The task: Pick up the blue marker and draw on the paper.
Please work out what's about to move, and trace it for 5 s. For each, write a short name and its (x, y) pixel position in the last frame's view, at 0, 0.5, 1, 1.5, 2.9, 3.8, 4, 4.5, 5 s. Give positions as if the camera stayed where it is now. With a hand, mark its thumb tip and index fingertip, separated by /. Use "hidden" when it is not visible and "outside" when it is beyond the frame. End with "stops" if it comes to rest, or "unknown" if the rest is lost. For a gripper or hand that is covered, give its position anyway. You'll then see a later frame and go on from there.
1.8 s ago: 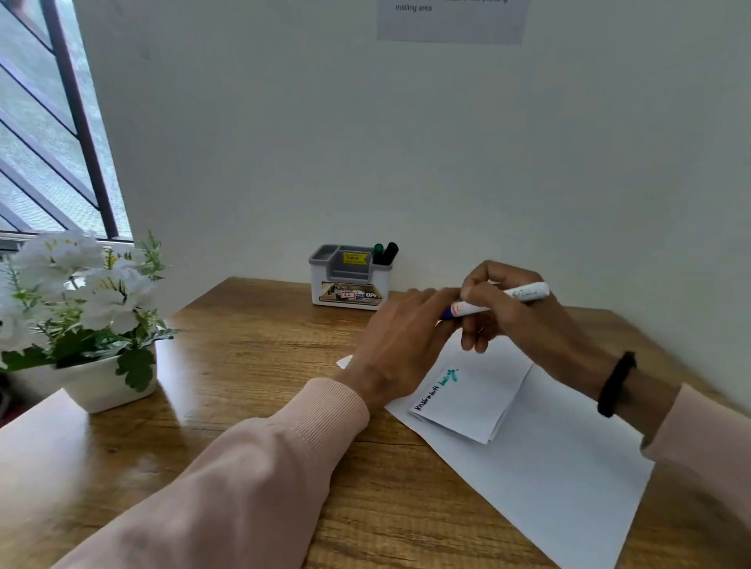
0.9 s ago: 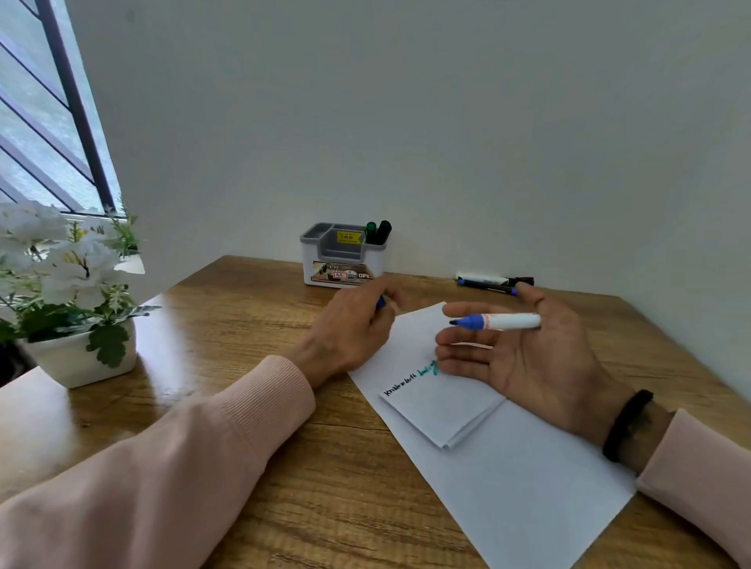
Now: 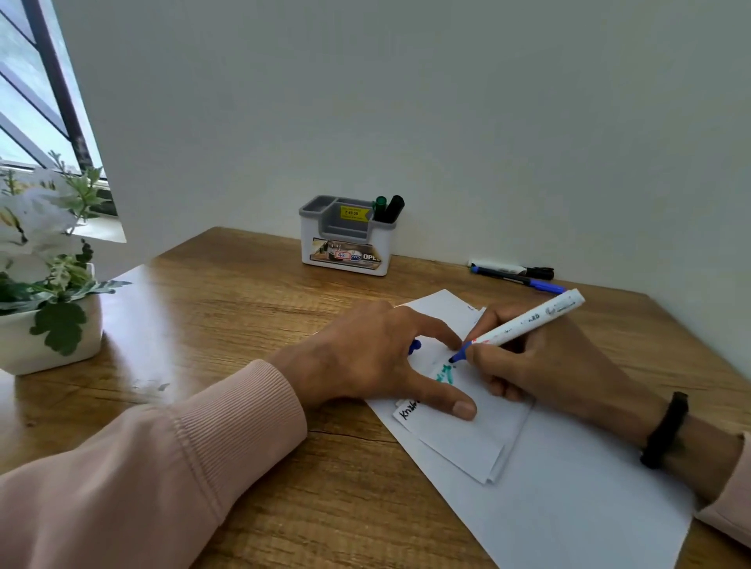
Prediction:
blue marker with white barrel: (519, 325) (523, 321) (519, 326) (519, 324) (530, 319) (527, 318) (527, 318) (530, 316) (552, 315)
right hand: (470, 349)/(470, 350) (469, 340)/(480, 356) (476, 351)/(479, 355) (471, 344)/(483, 356) (482, 332)/(491, 345) (477, 327)/(490, 345) (477, 328)/(489, 341) (484, 328)/(496, 341) (502, 297)/(506, 292)

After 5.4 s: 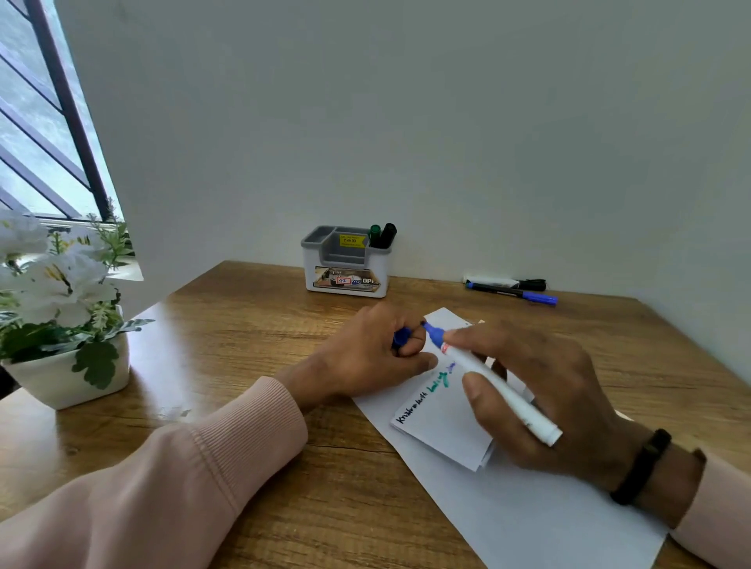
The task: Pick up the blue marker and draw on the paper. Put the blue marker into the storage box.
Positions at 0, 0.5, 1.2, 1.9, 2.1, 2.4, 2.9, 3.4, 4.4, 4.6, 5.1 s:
blue marker with white barrel: (492, 382) (476, 389) (485, 343) (482, 354) (482, 357) (462, 345) (441, 311) (374, 163) (382, 225) stops
left hand: (429, 358)/(399, 356) (428, 361)/(434, 357) (429, 329)/(460, 279) (510, 410)/(471, 243) (507, 416)/(485, 254) (486, 403)/(458, 247) (463, 383)/(468, 240) (360, 289)/(343, 234) (370, 312)/(369, 316) (379, 320)/(376, 325) (378, 316)/(380, 320)
right hand: (474, 364)/(453, 334) (458, 379)/(438, 356) (478, 341)/(470, 318) (468, 355)/(463, 335) (466, 360)/(465, 336) (473, 336)/(472, 297) (428, 262)/(432, 242) (370, 131)/(382, 108) (443, 213)/(442, 212) (503, 254)/(495, 256) (530, 293)/(524, 290)

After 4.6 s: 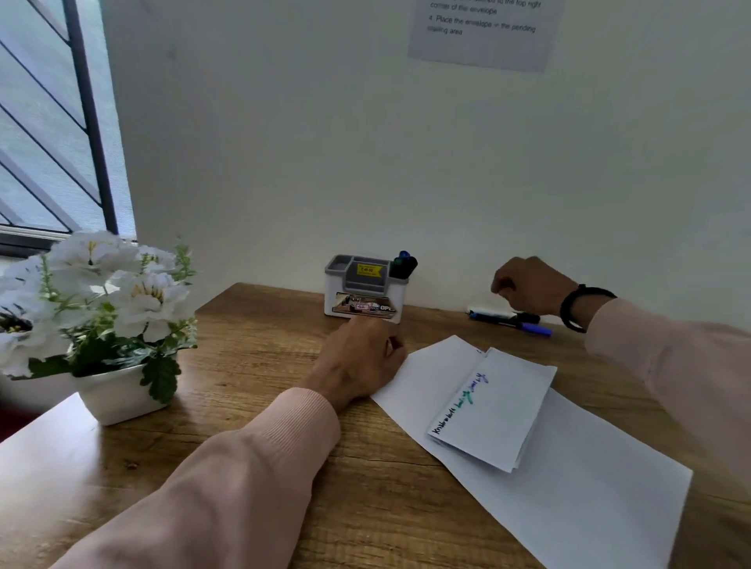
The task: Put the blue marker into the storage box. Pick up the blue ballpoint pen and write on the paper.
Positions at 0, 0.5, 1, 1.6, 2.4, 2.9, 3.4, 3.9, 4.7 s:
blue ballpoint pen with black barrel: (509, 323) (505, 319) (527, 341) (526, 347) (549, 369) (528, 359) (529, 358) (530, 356) (534, 354)
folded white paper: (494, 407) (494, 407) (494, 407) (494, 407) (502, 449) (503, 442) stops
left hand: (406, 345)/(401, 349) (404, 341)/(406, 344) (473, 345)/(478, 307) (456, 349)/(457, 335) (494, 417)/(492, 375) (496, 415)/(490, 373) (495, 416)/(490, 372) (493, 415)/(488, 372) (492, 417)/(483, 368)
right hand: (508, 288)/(499, 290) (529, 324)/(522, 321) (490, 326)/(500, 332) (497, 330)/(470, 336) (497, 392)/(497, 391) (493, 382)/(494, 388) (490, 379)/(500, 390) (490, 374)/(498, 384) (492, 372)/(502, 384)

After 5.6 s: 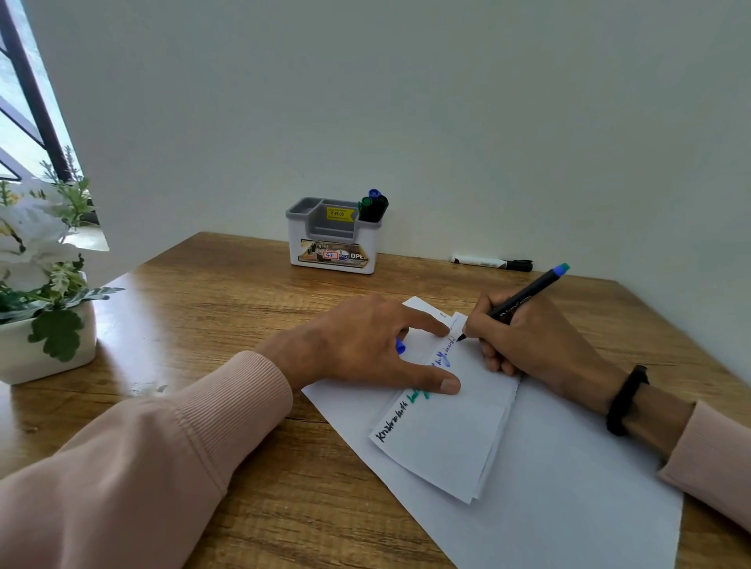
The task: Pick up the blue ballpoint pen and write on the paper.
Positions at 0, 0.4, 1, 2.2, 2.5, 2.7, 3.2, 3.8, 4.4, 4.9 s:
blue ballpoint pen with black barrel: (514, 302) (515, 299) (543, 323) (510, 346) (503, 344) (498, 345) (502, 326) (501, 319) (447, 283) (320, 190)
folded white paper: (449, 413) (449, 413) (449, 413) (449, 413) (449, 413) (449, 413) (449, 413) (444, 387) (443, 381) (435, 387)
left hand: (454, 373)/(453, 320) (452, 373)/(452, 321) (397, 288)/(418, 294) (419, 252)/(444, 254) (421, 259)/(443, 260) (441, 280)/(459, 276) (432, 277)/(448, 266) (460, 270)/(452, 261) (402, 249)/(393, 243) (302, 170)/(283, 157)
right hand: (467, 324)/(477, 339) (470, 318)/(476, 333) (512, 284)/(483, 280) (494, 309)/(483, 305) (480, 316)/(478, 314) (474, 318)/(475, 314) (488, 296)/(506, 338) (479, 292)/(504, 329) (461, 293)/(481, 294) (455, 318)/(457, 299)

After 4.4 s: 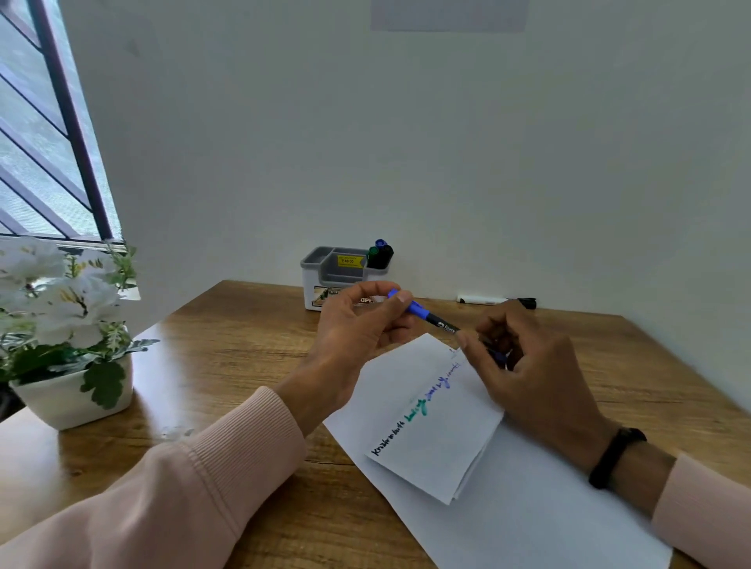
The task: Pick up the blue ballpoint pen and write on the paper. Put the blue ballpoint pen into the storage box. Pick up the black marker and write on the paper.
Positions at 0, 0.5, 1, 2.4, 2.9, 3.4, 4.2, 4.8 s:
blue ballpoint pen with black barrel: (448, 327) (333, 248) (299, 253) hidden (306, 259) stops
black marker with white barrel: (496, 300) (496, 300) (496, 300) (496, 300) (491, 300) (495, 272) (489, 346) (487, 317)
left hand: (406, 296)/(398, 290) (315, 232)/(299, 222) (287, 245)/(274, 235) (307, 246)/(301, 227) (439, 334)/(451, 337) (418, 310)/(422, 289) (430, 352)/(437, 349) (436, 330)/(432, 325)
right hand: (461, 337)/(480, 337) (459, 359)/(460, 341) (453, 365)/(454, 352) (457, 360)/(456, 350) (500, 303)/(489, 291) (486, 268)/(497, 268) (442, 332)/(433, 356) (468, 288)/(466, 298)

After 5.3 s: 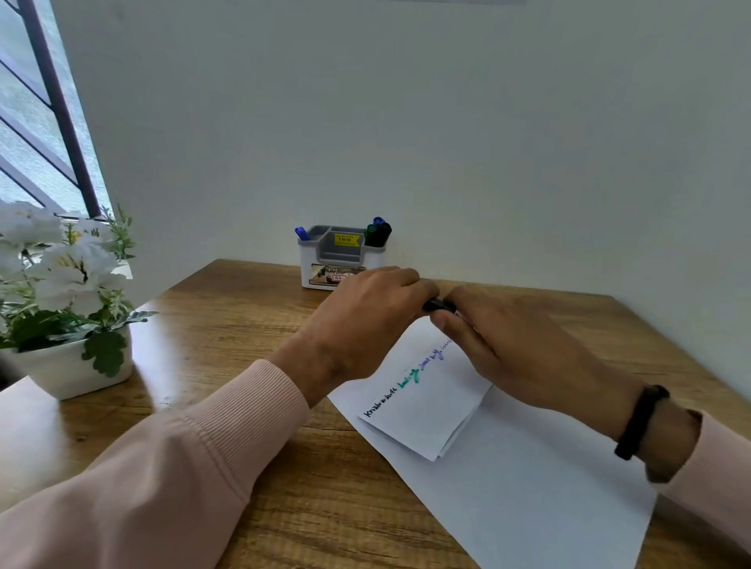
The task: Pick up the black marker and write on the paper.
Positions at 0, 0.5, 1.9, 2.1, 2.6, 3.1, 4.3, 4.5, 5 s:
black marker with white barrel: (453, 309) (460, 326) (490, 326) (500, 290) (519, 252) (513, 314) (516, 301) (497, 295) (490, 300)
left hand: (423, 315)/(445, 286) (425, 317)/(431, 313) (449, 319)/(429, 333) (428, 278)/(412, 321) (442, 331)/(425, 329) (458, 375)/(452, 338) (458, 375)/(452, 338) (461, 375)/(455, 338) (463, 376)/(456, 333)
right hand: (444, 310)/(439, 320) (436, 320)/(464, 342) (461, 319)/(488, 330) (486, 284)/(520, 317) (495, 285)/(490, 264) (477, 328)/(475, 329) (477, 318)/(478, 329) (467, 325)/(472, 337) (465, 327)/(471, 340)

